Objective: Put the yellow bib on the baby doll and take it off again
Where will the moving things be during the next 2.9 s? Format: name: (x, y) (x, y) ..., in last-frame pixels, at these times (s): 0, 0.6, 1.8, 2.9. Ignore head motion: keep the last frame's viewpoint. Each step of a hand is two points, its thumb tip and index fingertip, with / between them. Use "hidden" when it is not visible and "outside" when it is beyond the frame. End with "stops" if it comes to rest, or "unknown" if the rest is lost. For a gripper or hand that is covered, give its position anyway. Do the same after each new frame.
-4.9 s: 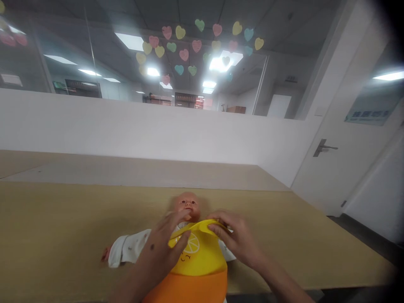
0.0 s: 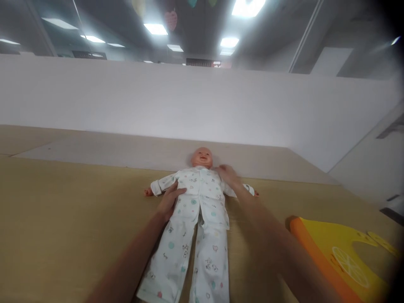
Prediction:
left hand: (188, 189)/(186, 181) (174, 228)/(172, 217) (159, 290)/(167, 274) (168, 198)/(168, 199)
right hand: (219, 165)/(219, 168) outside/(229, 277) (261, 291)/(253, 276) (244, 206)/(242, 199)

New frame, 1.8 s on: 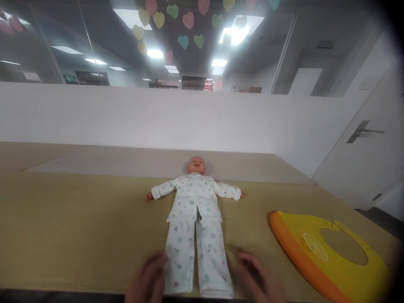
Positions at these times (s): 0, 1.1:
left hand: (162, 268)/(168, 257) (168, 200)/(168, 202)
right hand: (242, 264)/(237, 256) (233, 205)/(231, 200)

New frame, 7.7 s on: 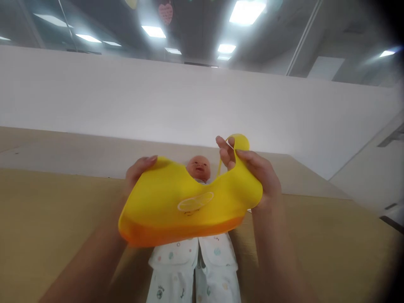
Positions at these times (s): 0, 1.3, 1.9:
yellow bib with orange pocket: (193, 205) (205, 197) (200, 200)
left hand: (158, 156)/(169, 173) (184, 161)/(185, 145) (183, 160)/(186, 165)
right hand: (237, 153)/(237, 143) (246, 153)/(242, 145) (227, 156)/(225, 157)

